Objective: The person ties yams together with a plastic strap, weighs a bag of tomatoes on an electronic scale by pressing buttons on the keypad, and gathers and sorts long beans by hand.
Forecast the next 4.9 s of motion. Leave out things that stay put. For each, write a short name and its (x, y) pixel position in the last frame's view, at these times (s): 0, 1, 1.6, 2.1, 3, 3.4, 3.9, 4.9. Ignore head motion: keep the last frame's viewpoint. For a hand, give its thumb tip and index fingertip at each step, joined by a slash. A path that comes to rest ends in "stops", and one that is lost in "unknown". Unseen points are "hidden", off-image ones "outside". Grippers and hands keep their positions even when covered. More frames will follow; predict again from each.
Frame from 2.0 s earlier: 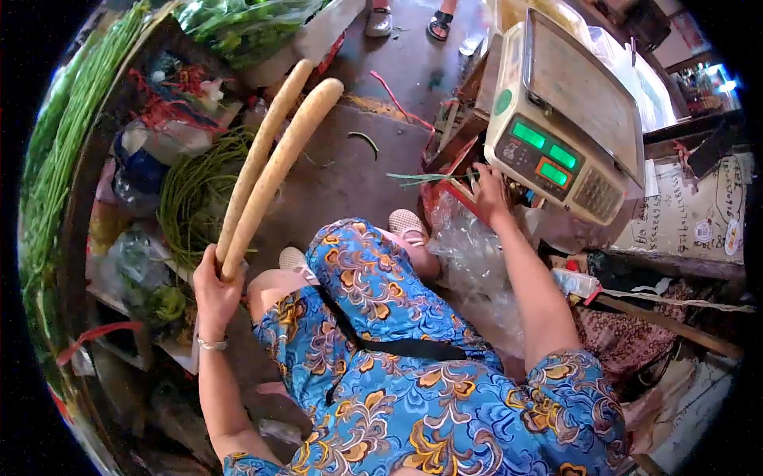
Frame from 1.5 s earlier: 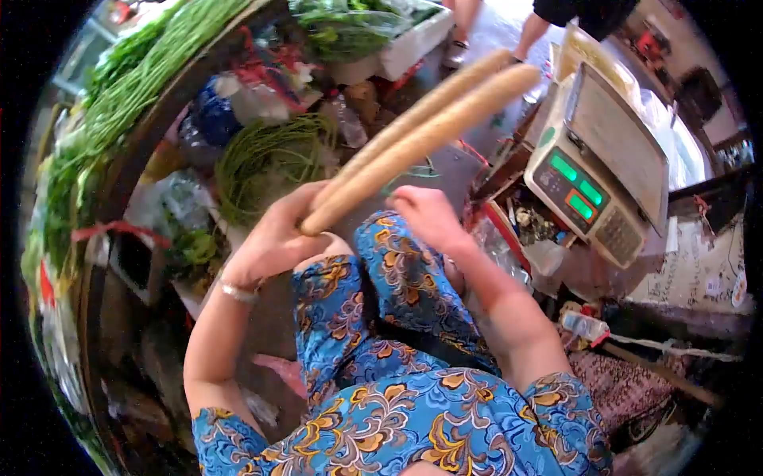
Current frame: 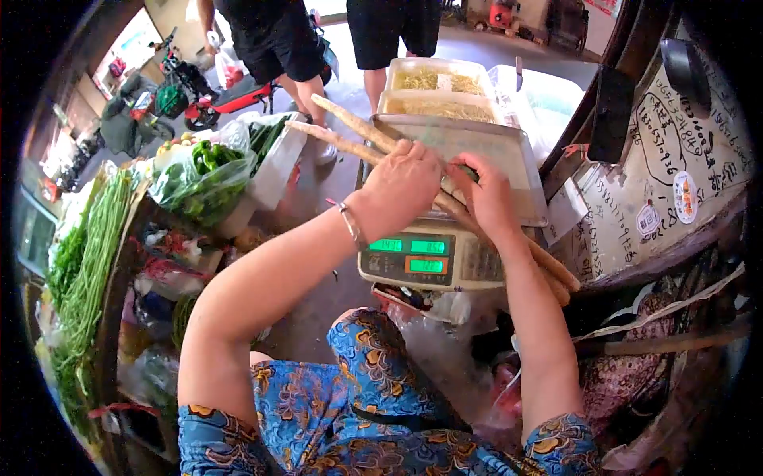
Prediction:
green plastic strap: (446, 170) (440, 192) (443, 191) (453, 192) (434, 183) (445, 188) (452, 199) (438, 193)
left hand: (417, 200)/(431, 180) (436, 186)/(434, 193) (426, 205)/(420, 205) (441, 185)/(443, 196) (443, 190)/(443, 193) (443, 193)/(441, 187) (438, 194)/(452, 169) (382, 242)/(371, 201)
right hand: (455, 172)/(455, 164) (444, 196)/(449, 186) (460, 179)/(468, 181) (470, 186)/(478, 185) (460, 181)/(456, 177) (459, 203)/(462, 198) (449, 178)/(444, 171) (476, 171)/(479, 152)

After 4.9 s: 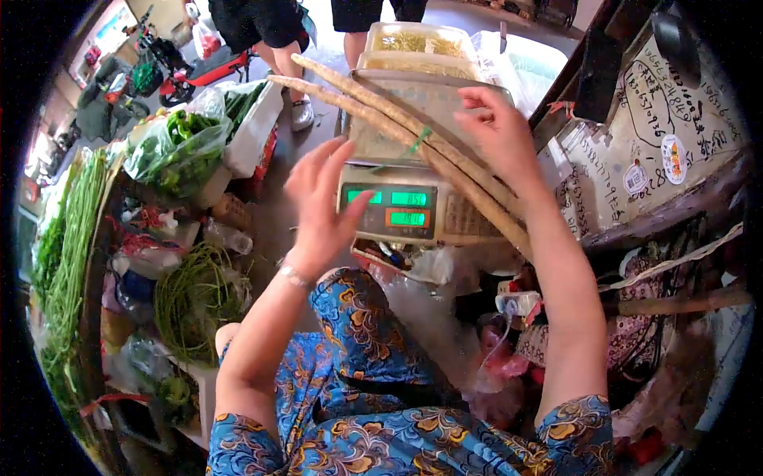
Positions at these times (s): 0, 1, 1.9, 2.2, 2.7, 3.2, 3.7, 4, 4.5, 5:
green plastic strap: (420, 140) (410, 149) (405, 155) (406, 150) (413, 147) (413, 147) (413, 147) (413, 147) (413, 148) (408, 136)
left hand: (362, 190)/(350, 144) (251, 324)/(236, 304) (250, 327)/(239, 309) (251, 328)/(241, 310) (254, 327)/(247, 310) (253, 332)/(248, 319) (251, 336)/(247, 324) (252, 341)/(248, 328) (256, 339)/(254, 327) (259, 333)/(256, 321)
right hand: (460, 118)/(463, 101) (423, 136)/(442, 114) (394, 128)/(422, 103) (386, 141)/(412, 113) (274, 311)/(276, 296) (284, 342)/(270, 326) (292, 316)/(279, 285) (496, 147)/(513, 135) (424, 157)/(445, 130) (397, 149)/(418, 116)

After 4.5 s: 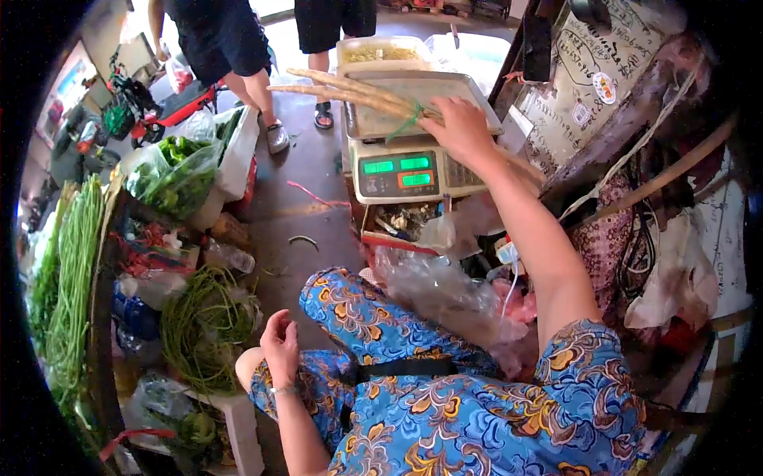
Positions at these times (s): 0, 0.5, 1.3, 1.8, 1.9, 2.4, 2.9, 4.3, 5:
pair of long tan yams: (421, 114) (408, 111) (357, 36) (355, 44) (357, 45) (366, 61) (370, 66) hidden hidden
green plastic strap: (414, 118) (401, 116) (342, 46) (344, 53) (347, 53) (360, 64) (368, 66) hidden hidden
clear plastic bag of tomatoes: (179, 74) (179, 74) (179, 74) (179, 74) (179, 74) (179, 74) hidden (273, 56) (326, 43)
left hand: (292, 323)/(288, 311) (294, 317)/(289, 306) (298, 310)/(294, 300) (288, 270)/(285, 262) (288, 262)/(285, 254) (288, 251)/(287, 245) (291, 249)/(290, 242) (288, 296)/(283, 286) (289, 324)/(285, 312)
right hand: (426, 120)/(436, 100) (397, 125)/(408, 100) (349, 46)/(355, 31) (349, 53)/(354, 40) (352, 55)/(357, 43) (357, 69)/(367, 60) (366, 77)/(372, 69) (208, 35)/(225, 12) outside/(286, 6)

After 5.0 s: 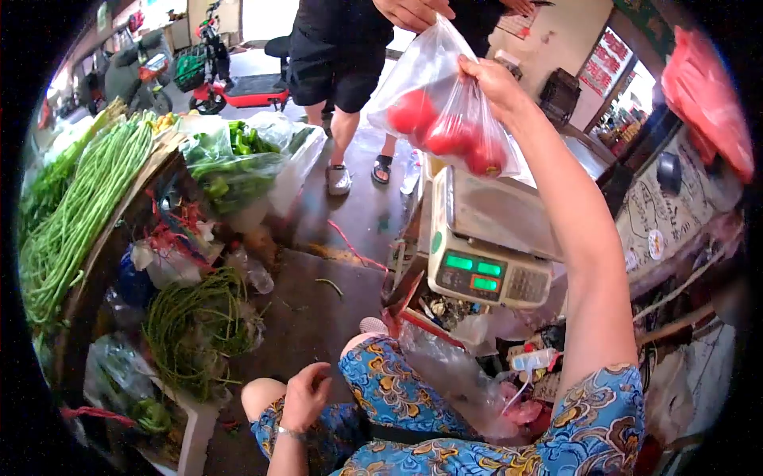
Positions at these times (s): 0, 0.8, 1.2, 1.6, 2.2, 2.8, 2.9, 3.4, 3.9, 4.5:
clear plastic bag of tomatoes: (444, 115) (508, 186) (494, 188) (499, 199) stops
left hand: (329, 380)/(327, 368) (345, 381)/(343, 367) (343, 384)/(343, 372) (344, 387)/(342, 374) (338, 382)/(339, 368) (339, 389)/(338, 376) (340, 390)/(339, 378) stops
right hand: (456, 57)/(454, 72) (540, 164)/(528, 168) (529, 184)/(524, 180) (556, 226)/(561, 207) (528, 292)/(532, 273) (525, 306)/(526, 293) (526, 308)/(528, 295) (525, 317)/(527, 303) (524, 314)/(529, 296) (506, 320)/(523, 295)

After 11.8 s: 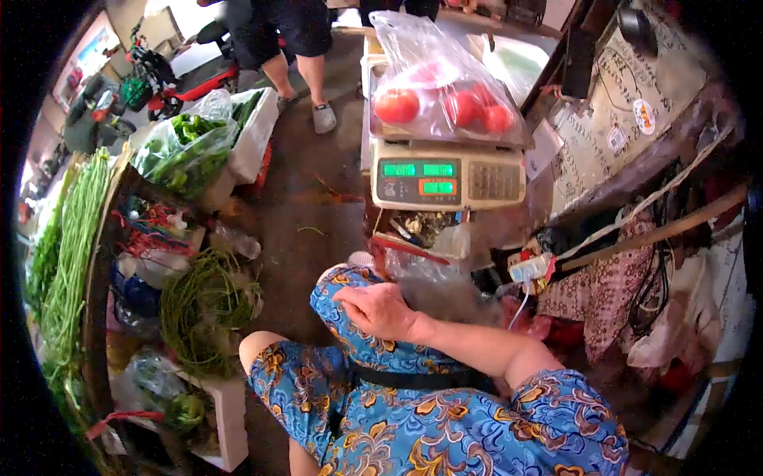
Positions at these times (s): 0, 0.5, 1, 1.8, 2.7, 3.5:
clear plastic bag of tomatoes: (441, 95) (441, 95) (441, 93) (425, 197) (290, 419) (311, 436)
right hand: (346, 305)/(341, 300) (360, 169)/(354, 138) (406, 55)/(428, 19) outside (274, 211)/(266, 325) outside/(167, 467)

